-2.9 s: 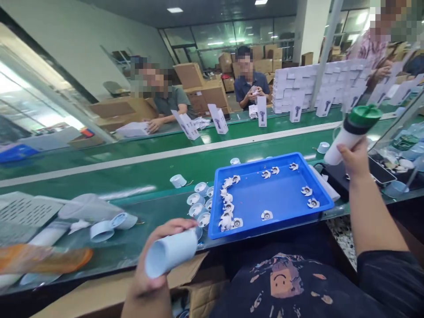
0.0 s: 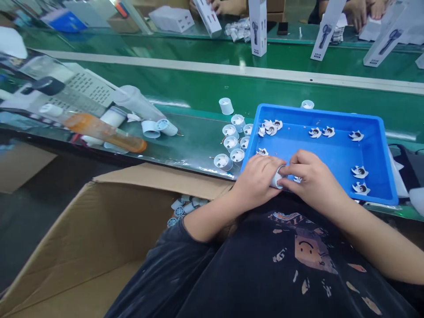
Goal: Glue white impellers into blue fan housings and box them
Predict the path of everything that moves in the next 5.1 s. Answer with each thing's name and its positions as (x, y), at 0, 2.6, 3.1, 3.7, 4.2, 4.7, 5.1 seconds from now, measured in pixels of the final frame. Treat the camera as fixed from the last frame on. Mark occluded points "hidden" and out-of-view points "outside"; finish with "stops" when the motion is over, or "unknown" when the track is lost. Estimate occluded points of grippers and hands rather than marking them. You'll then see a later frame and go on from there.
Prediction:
light blue fan housing: hidden hidden (165, 185) (341, 205) (325, 203) (248, 181) (217, 174)
white impeller: (315, 133) (315, 133) (315, 133) (315, 133) (315, 133) (315, 134) (313, 147)

